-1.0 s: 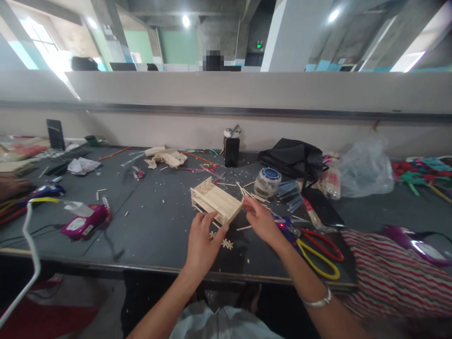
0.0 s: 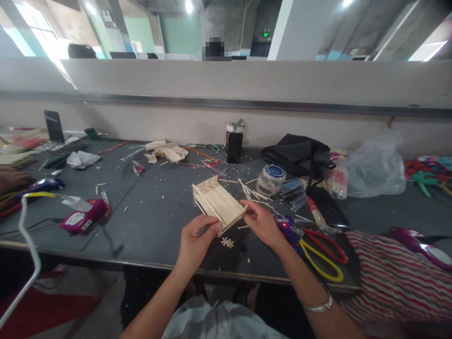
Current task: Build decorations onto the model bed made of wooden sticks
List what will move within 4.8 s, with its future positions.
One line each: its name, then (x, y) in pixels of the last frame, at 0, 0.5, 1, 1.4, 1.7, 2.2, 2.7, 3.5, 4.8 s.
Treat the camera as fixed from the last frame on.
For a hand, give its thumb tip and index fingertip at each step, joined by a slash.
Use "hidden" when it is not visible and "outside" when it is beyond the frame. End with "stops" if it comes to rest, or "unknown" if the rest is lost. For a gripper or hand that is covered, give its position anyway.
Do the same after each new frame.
wooden stick model bed: (219, 203) (219, 205) (218, 207) (217, 206) (217, 205) (216, 205) (219, 204) (221, 196) (219, 194)
thin wooden stick: (244, 227) (244, 227) (244, 227) (244, 227) (244, 227) (244, 227) (244, 227) (244, 228) (220, 209)
small wooden flower cutout: (213, 234) (213, 234) (213, 234) hidden hidden hidden hidden (204, 219) hidden
left hand: (219, 225)/(221, 226) (208, 227)/(211, 230) (184, 197)/(184, 190) (191, 190)/(192, 181) (192, 190)/(195, 183) (192, 192)/(192, 181) (214, 229)/(210, 211) (205, 217)/(206, 208) (211, 213)/(212, 209)
right hand: (246, 215)/(238, 202) (243, 217)/(238, 205) (254, 219)/(252, 206) (222, 229)/(224, 225) (218, 225)/(219, 225) (213, 231)/(219, 225) (250, 216)/(239, 208) (250, 225)/(249, 229) (231, 211)/(225, 211)

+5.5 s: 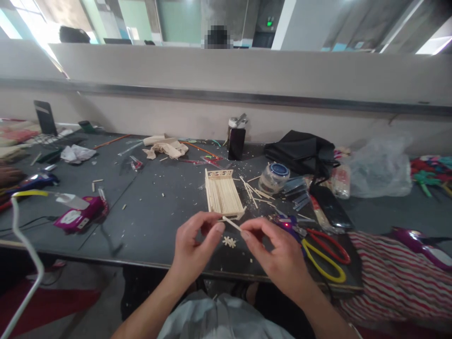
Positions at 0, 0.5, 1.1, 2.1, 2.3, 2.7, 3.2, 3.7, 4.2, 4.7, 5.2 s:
blue hot glue gun: (291, 228) (291, 228) (291, 228) (291, 228) (291, 228) (285, 228) (293, 231) (251, 221) (248, 220) stops
thin wooden stick: (232, 224) (245, 256) (246, 257) (250, 254) (206, 231) (185, 202) (192, 206) stops
left hand: (218, 226)/(220, 221) (239, 250)/(245, 256) (231, 256)/(237, 267) (242, 271)/(236, 285) (201, 247)/(200, 261) (190, 217)/(188, 217) (195, 220)/(193, 223) stops
right hand: (245, 232)/(241, 235) (260, 268)/(248, 262) (248, 260)/(243, 270) (251, 256)/(244, 262) (292, 234)/(297, 230) (282, 237)/(289, 236) (288, 240)/(275, 230) (249, 235)/(242, 240) (246, 233)/(240, 237) stops

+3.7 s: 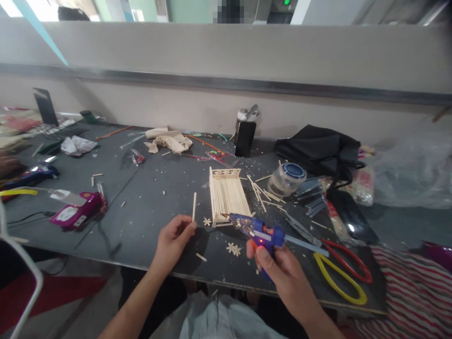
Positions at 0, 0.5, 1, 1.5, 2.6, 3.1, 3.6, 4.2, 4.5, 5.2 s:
blue hot glue gun: (263, 235) (257, 231) (258, 231) (258, 232) (305, 240) (305, 240) (303, 240) (287, 263) stops
thin wooden stick: (194, 208) (194, 208) (194, 208) (194, 208) (194, 207) (194, 207) (194, 207) (218, 225) (245, 239) (229, 215)
left hand: (196, 224)/(195, 226) (196, 224)/(195, 225) (195, 223)/(194, 226) (195, 223)/(194, 226) (195, 223)/(194, 224) (195, 223)/(194, 225) (195, 223)/(194, 225) (206, 248)/(207, 254) (224, 254)/(219, 263) (219, 219)/(218, 210)
right hand: (258, 249)/(249, 251) (254, 245)/(247, 246) (255, 245)/(248, 247) (255, 246)/(248, 245) (297, 250)/(287, 253) (297, 249)/(288, 256) (296, 253)/(291, 262) (309, 262)/(300, 240) (264, 245)/(246, 239) (247, 214)/(242, 214)

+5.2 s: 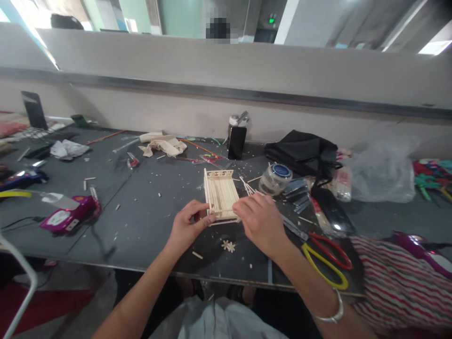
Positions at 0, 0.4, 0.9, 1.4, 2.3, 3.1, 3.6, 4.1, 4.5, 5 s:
right hand: (240, 211)/(235, 211) (240, 212)/(233, 212) (236, 210)/(232, 212) (260, 211)/(254, 204) (249, 210)/(243, 209) (248, 210)/(244, 211) (247, 210)/(243, 210) (247, 212)/(241, 211) (247, 214)/(244, 205) (245, 213)/(241, 208)

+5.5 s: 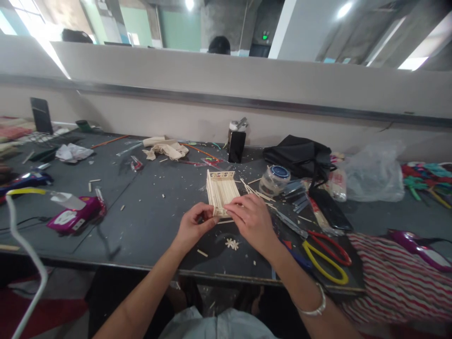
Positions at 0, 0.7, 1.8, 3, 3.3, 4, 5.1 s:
left hand: (218, 219)/(216, 213) (217, 217)/(217, 216) (217, 218)/(217, 214) (212, 214)/(209, 212) (202, 204)/(201, 205) (229, 299)/(237, 324) (222, 251)/(224, 253)
right hand: (229, 210)/(222, 207) (230, 209)/(221, 208) (245, 266)/(245, 278) (232, 264)/(232, 273) (234, 263)/(232, 268) (237, 301)/(230, 295) (238, 244)/(233, 241)

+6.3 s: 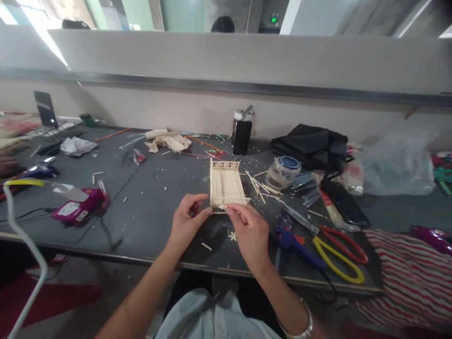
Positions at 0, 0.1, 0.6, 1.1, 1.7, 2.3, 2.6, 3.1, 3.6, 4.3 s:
small wooden flower cutout: (222, 206) (221, 204) (219, 201) (219, 201) (218, 204) (219, 203) (219, 203) (225, 232) (230, 240) (214, 232)
left hand: (210, 210)/(208, 199) (212, 210)/(211, 198) (217, 207)/(217, 201) (218, 205)/(215, 204) (217, 205)/(214, 207) (218, 204)/(214, 206) (218, 205)/(216, 206) (209, 223)/(213, 224) (228, 247)/(230, 254) (211, 235)/(213, 239)
right hand: (230, 209)/(225, 207) (229, 207)/(224, 204) (225, 204)/(222, 202) (224, 204)/(222, 203) (220, 219)/(218, 223) (226, 215)/(226, 208) (223, 205)/(219, 202) (234, 241)/(225, 232) (237, 250)/(235, 251) (253, 235)/(251, 228)

